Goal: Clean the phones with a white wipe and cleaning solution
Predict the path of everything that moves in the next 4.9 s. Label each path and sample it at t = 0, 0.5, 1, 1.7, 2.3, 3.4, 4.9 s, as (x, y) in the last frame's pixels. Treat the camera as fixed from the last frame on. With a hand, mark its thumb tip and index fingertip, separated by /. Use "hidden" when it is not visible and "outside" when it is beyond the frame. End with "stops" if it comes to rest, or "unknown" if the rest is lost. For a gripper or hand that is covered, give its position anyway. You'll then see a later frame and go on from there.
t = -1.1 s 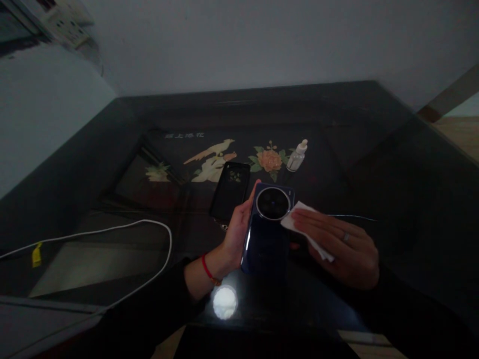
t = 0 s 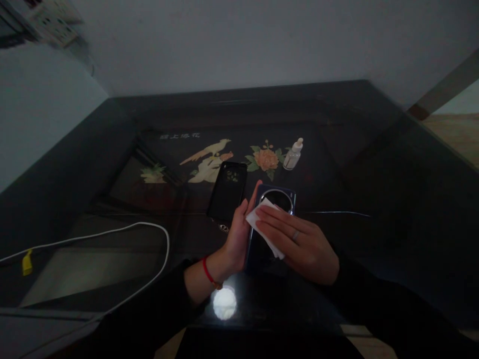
dark blue smartphone: (269, 235) (267, 233) (264, 230) (269, 225) (260, 223) (260, 227) (271, 239)
white wipe: (265, 225) (274, 230) (291, 229) (261, 271) (279, 243) (287, 224) (284, 213)
left hand: (247, 198)/(261, 186) (242, 196)/(255, 183) (243, 195)/(255, 184) (242, 195)/(258, 183) (237, 192)/(250, 183) (236, 193)/(248, 185) (252, 200)/(271, 189)
right hand: (272, 237)/(255, 226) (280, 244)/(264, 234) (294, 237)/(278, 226) (270, 276)/(254, 268) (282, 271)/(264, 258) (294, 233)/(276, 222) (290, 229)/(273, 214)

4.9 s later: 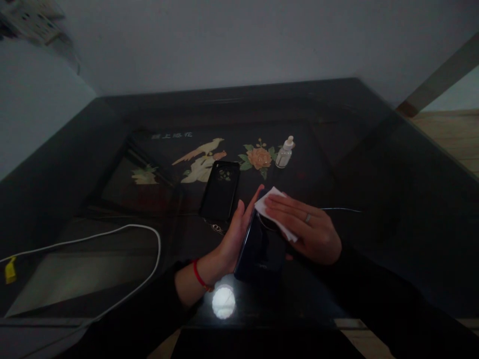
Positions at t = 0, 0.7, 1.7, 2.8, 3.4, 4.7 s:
dark blue smartphone: (263, 237) (261, 234) (266, 237) (263, 237) (254, 226) (260, 235)
white wipe: (274, 210) (271, 224) (279, 201) (273, 205) (271, 225) (275, 212)
left hand: (243, 199)/(263, 187) (236, 195)/(255, 183) (245, 201)/(262, 188) (244, 200)/(262, 190) (229, 192)/(245, 182) (241, 197)/(257, 187)
right hand: (281, 227)/(264, 213) (282, 234)/(262, 219) (283, 213)/(266, 200) (276, 218)/(259, 207) (275, 238)/(260, 226) (280, 227)/(263, 213)

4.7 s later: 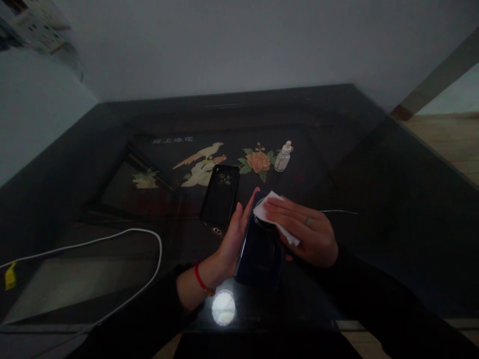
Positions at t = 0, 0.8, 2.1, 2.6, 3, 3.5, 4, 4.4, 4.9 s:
dark blue smartphone: (260, 238) (257, 233) (244, 207) (271, 195) (270, 197) (269, 194) (265, 198) (258, 202) (257, 207)
black phone case: (220, 194) (220, 194) (220, 194) (220, 194) (223, 195) (236, 194) (241, 196) (257, 202) (258, 208)
white wipe: (274, 215) (284, 217) (303, 188) stops
left hand: (241, 201)/(257, 191) (234, 198)/(247, 189) (235, 181)/(243, 170) (243, 188)/(242, 167) (212, 189)/(212, 178) (232, 190)/(230, 180) (250, 196)/(238, 177) (253, 200)/(241, 179) (256, 202)/(247, 184)
right hand: (280, 230)/(263, 216) (286, 234)/(271, 222) (254, 214)/(249, 196) (278, 186)/(265, 179) (279, 189)/(272, 181) (278, 192)/(273, 181) (274, 195)/(270, 183) (268, 201)/(270, 177) (264, 207)/(277, 175)

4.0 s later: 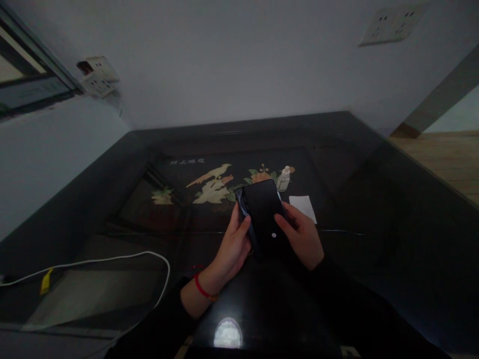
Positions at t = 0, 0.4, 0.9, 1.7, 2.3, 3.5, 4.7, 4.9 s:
dark blue smartphone: (266, 216) (261, 221) (259, 225) (248, 215) (273, 242) (256, 213) (259, 209) (259, 209)
black phone case: (245, 214) (258, 221) (259, 225) (247, 215) (275, 242) hidden hidden hidden
white wipe: (303, 207) (303, 207) (303, 207) (303, 207) (303, 207) (303, 207) (281, 211) (282, 211)
left hand: (253, 215)/(243, 197) (256, 218)/(246, 199) (258, 220)/(251, 203) (245, 210)/(235, 192) (274, 238)/(269, 211) (253, 206)/(246, 192) (248, 207)/(242, 193) (248, 206)/(242, 192)
right hand: (274, 214)/(271, 202) (270, 220)/(271, 198) (266, 225)/(278, 196) (261, 237)/(259, 235) (284, 207)/(274, 205) (265, 213)/(265, 203) (282, 206)/(282, 199) (286, 191)/(290, 186)

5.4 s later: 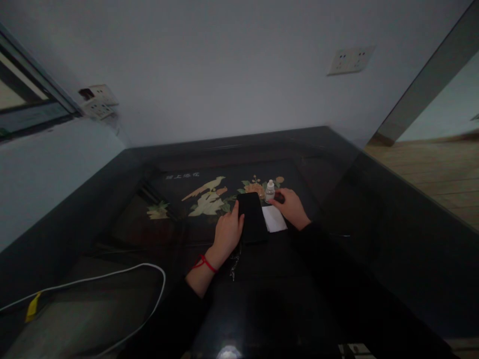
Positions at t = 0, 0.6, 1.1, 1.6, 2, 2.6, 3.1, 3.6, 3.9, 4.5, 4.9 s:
dark blue smartphone: (252, 217) (251, 216) (251, 216) (251, 216) (251, 216) (252, 217) (252, 217) (252, 217) (253, 218) (251, 217) (243, 211)
left hand: (242, 215)/(237, 202) (226, 209)/(230, 204) (224, 213)/(229, 214) (225, 213)/(230, 215) (226, 209)/(231, 201) (237, 212)/(232, 201) (240, 217)/(233, 202) (242, 219)/(236, 204) (245, 223)/(239, 203) (247, 223)/(244, 213) (241, 216)/(234, 202)
right hand: (270, 198)/(272, 191) (290, 198)/(292, 192) (288, 203)/(290, 200) (287, 202)/(289, 203) (279, 206)/(275, 206) (270, 217)/(262, 209) (269, 221)/(261, 209) (268, 221)/(260, 208) (268, 221)/(259, 209) (265, 218)/(260, 206) (262, 218)/(257, 204)

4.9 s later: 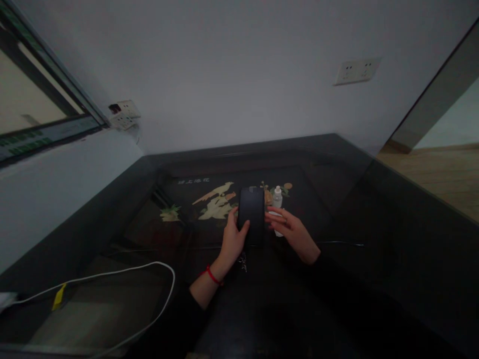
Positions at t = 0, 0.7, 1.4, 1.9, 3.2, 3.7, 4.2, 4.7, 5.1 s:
dark blue smartphone: (251, 215) (265, 224) (256, 232) (255, 233) (259, 239) (258, 238) (258, 237) (262, 228) (265, 233)
left hand: (250, 220)/(243, 206) (249, 223)/(245, 218) (237, 219)/(235, 215) (236, 218)/(235, 214) (241, 219)/(241, 215) (240, 218)/(240, 216) (238, 215)/(237, 215) (247, 222)/(249, 218) (240, 218)/(249, 214)
right hand: (271, 223)/(266, 208) (295, 217)/(288, 212) (290, 252)/(281, 236) (289, 252)/(282, 239) (291, 245)/(279, 238) (293, 247)/(280, 241) (292, 235)/(280, 229) (293, 219)/(288, 212) (290, 223)/(284, 217)

